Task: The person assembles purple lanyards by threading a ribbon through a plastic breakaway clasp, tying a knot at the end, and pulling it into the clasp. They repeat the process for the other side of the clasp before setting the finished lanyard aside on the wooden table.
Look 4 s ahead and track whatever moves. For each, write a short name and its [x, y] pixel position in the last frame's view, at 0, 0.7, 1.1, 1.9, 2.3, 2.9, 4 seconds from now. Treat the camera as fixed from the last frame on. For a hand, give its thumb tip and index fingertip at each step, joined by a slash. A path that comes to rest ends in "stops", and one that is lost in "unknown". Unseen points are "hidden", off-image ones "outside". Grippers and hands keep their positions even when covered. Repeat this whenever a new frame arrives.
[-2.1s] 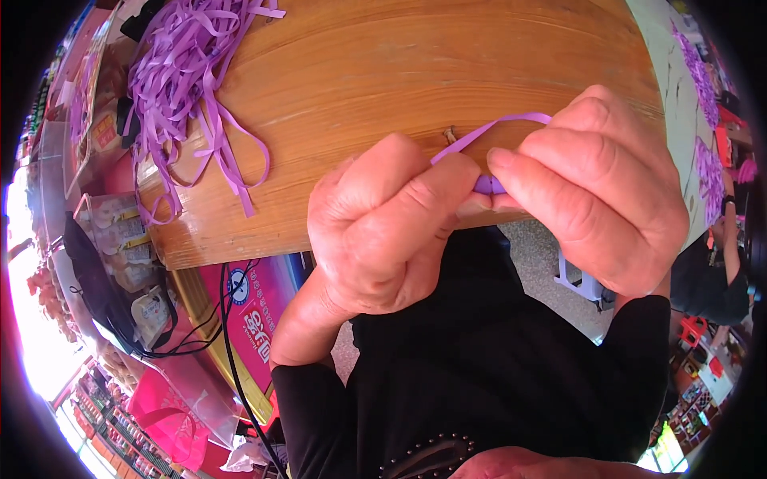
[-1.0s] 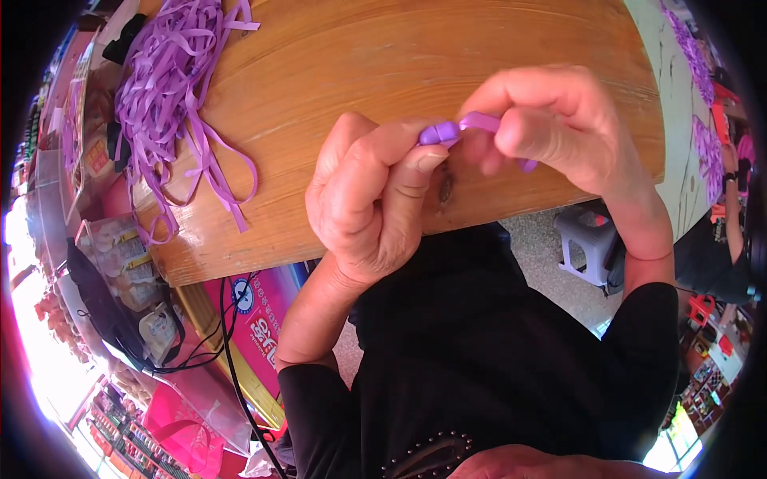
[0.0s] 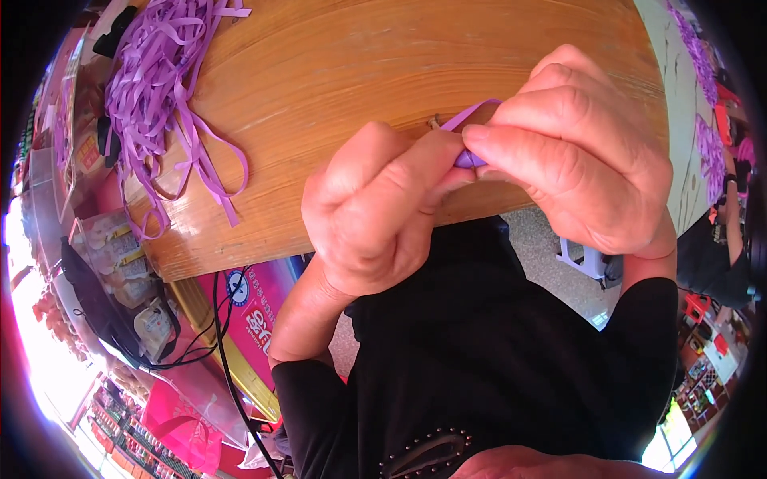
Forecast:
purple lanyard loop with clasp: [469, 158] [479, 149] [470, 144] [491, 164] [465, 116] [635, 12] outside
left hand: [465, 166]/[463, 133] [458, 160]/[451, 134] [456, 156]/[448, 135] [472, 167]/[464, 148] [454, 135]/[441, 95] [409, 40]/outside [456, 84]/[451, 61]
right hand: [492, 166]/[481, 130] [479, 164]/[459, 116] [477, 152]/[449, 102] [490, 172]/[495, 141] [478, 104]/[475, 112] unknown

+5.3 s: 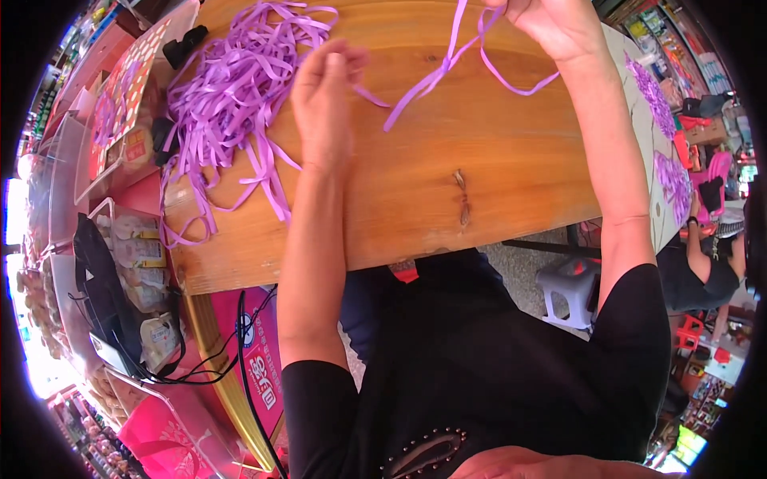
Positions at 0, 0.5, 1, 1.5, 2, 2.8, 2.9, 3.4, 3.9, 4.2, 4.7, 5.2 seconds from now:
purple ribbon strip with clasp: [441, 69] [439, 93] [425, 108] [423, 109] [402, 100] [392, 76] [388, 74] [384, 79] [397, 82] [393, 80] [390, 81] [400, 84]
left hand: [339, 55]/[347, 42] [334, 48]/[335, 31] [366, 58]/[385, 53] [342, 63]/[357, 65] [369, 55]/[350, 26] [456, 107]/[443, 96] [468, 101]/[461, 95] [453, 100]/[454, 97] [457, 103]/[456, 103] [460, 104]/[459, 101] [462, 93]/[454, 90] [472, 102]/[468, 95]
right hand: outside outside [449, 51]/[430, 37] [465, 71]/[450, 64] [474, 81]/[461, 70] [502, 97]/[497, 84] [501, 99]/[497, 85] [515, 75]/[511, 62] [488, 114]/[485, 92] [488, 119]/[476, 111] [490, 100]/[467, 84] [483, 103]/[470, 86]

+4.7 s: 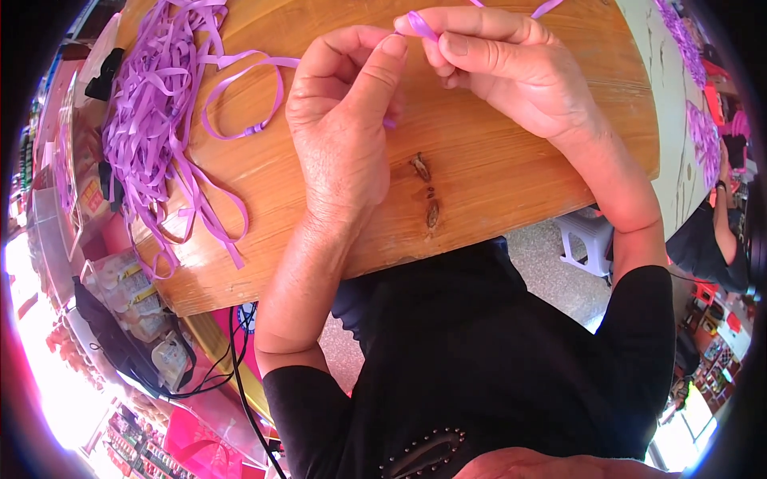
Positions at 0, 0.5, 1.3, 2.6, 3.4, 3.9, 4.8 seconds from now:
purple ribbon strip with clasp: [278, 61] [292, 61] [304, 64] [302, 61] [313, 59] [304, 61] [302, 50]
left hand: [399, 43]/[389, 41] [420, 55]/[413, 45] [417, 67]/[414, 65] [409, 59]/[412, 49] [430, 80]/[431, 60] [423, 79]/[423, 63] [418, 83]/[418, 77]
right hand: [455, 44]/[413, 25] [443, 51]/[415, 27] [450, 63]/[430, 45] [450, 54]/[441, 46] [466, 65]/[457, 57] [460, 62]/[452, 56] [471, 64]/[466, 56]

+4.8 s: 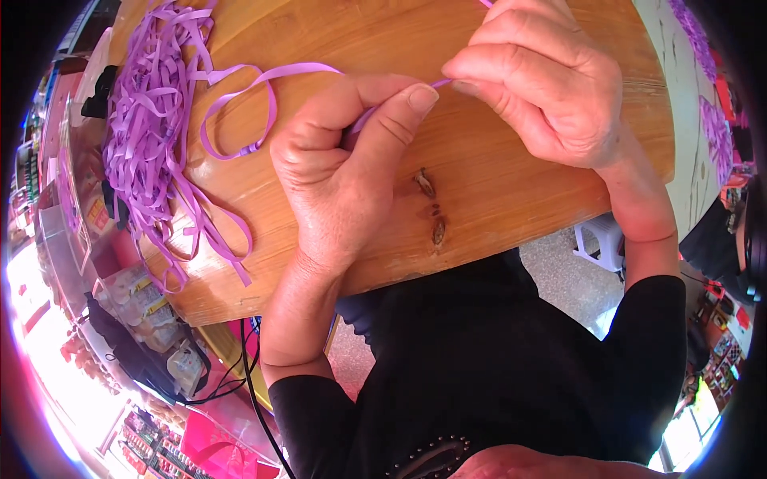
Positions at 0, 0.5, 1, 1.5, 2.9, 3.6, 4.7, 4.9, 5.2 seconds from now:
purple ribbon strip with clasp: [285, 71] [279, 66] [382, 166] [371, 59] [397, 86] [360, 37] [344, 32] [346, 30] [336, 34]
left hand: [418, 97]/[418, 90] [383, 100]/[387, 89] unknown
right hand: [476, 75]/[469, 67] [425, 113]/[378, 54] [428, 184]/[419, 166] [548, 25]/[537, 17] [538, 75]/[536, 60] [554, 66]/[543, 45] [584, 60]/[570, 24] [542, 100]/[542, 40] [524, 95]/[521, 61]

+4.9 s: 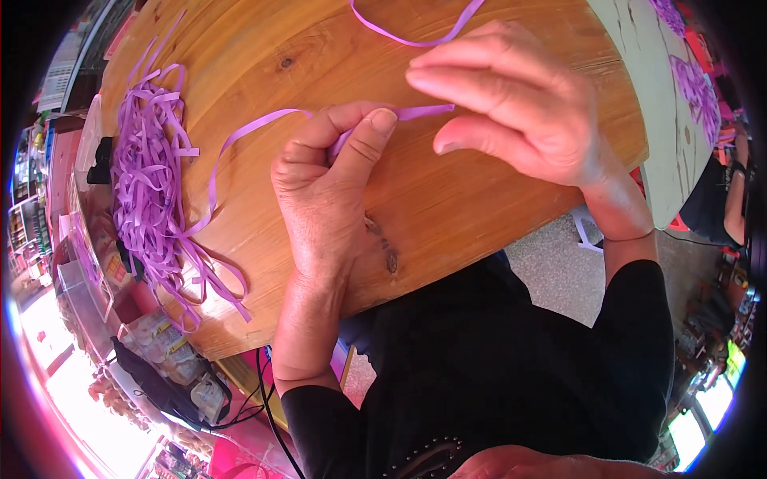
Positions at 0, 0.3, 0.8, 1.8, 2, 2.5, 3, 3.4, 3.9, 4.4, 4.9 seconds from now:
purple ribbon strip with clasp: [266, 119] [260, 122] [246, 131] [259, 128] [260, 129] [269, 125] [266, 124] [271, 122] [266, 128] [269, 126] [273, 125]
left hand: [384, 118]/[382, 107] [385, 119]/[383, 109] [392, 118]/[384, 99] [413, 122]/[409, 111] [411, 127]/[409, 110] [402, 125]/[401, 115] [408, 117]/[404, 113] [417, 122]/[409, 114] [402, 136]/[405, 111] [404, 136]/[407, 112] [424, 143]/[418, 113]
right hand: [450, 128]/[425, 74] [443, 123]/[422, 96] [480, 116]/[425, 116] [438, 126]/[411, 98] [439, 123]/[409, 97] [431, 124]/[410, 107] [438, 113]/[433, 86] [438, 114]/[433, 104] [438, 111]/[425, 97] [442, 127]/[428, 111] [451, 122]/[441, 116]

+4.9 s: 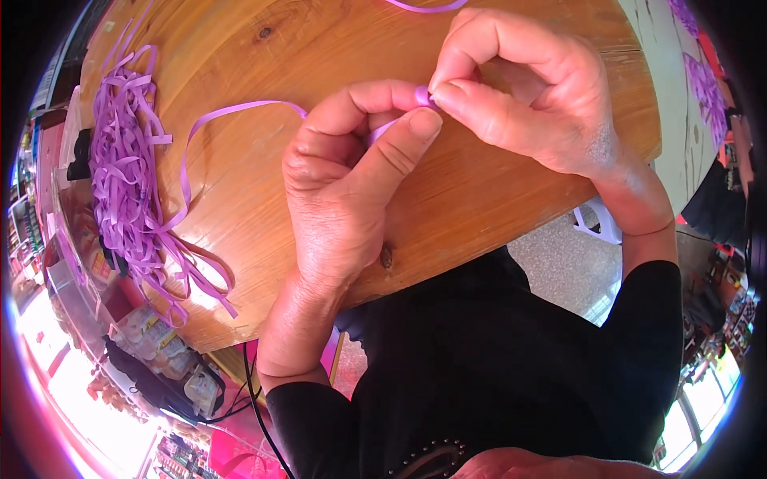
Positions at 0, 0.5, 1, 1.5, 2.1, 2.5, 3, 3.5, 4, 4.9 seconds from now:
purple ribbon strip with clasp: [242, 107] [244, 104] [250, 101] [242, 95] [357, 81] [338, 111] [346, 205] [373, 85] [541, 107] [560, 135]
left hand: [430, 126]/[423, 89] [426, 122]/[423, 99] [435, 126]/[435, 113] [412, 125]/[410, 116] [368, 108]/[356, 74] [350, 140]/[340, 113] [338, 216]/[332, 201] [160, 278]/[156, 269] [149, 278]/[154, 265] [493, 71]/[479, 56]
right hand: [464, 102]/[453, 94] [462, 83]/[439, 44] [484, 118]/[443, 100] [472, 74]/[461, 64] unknown

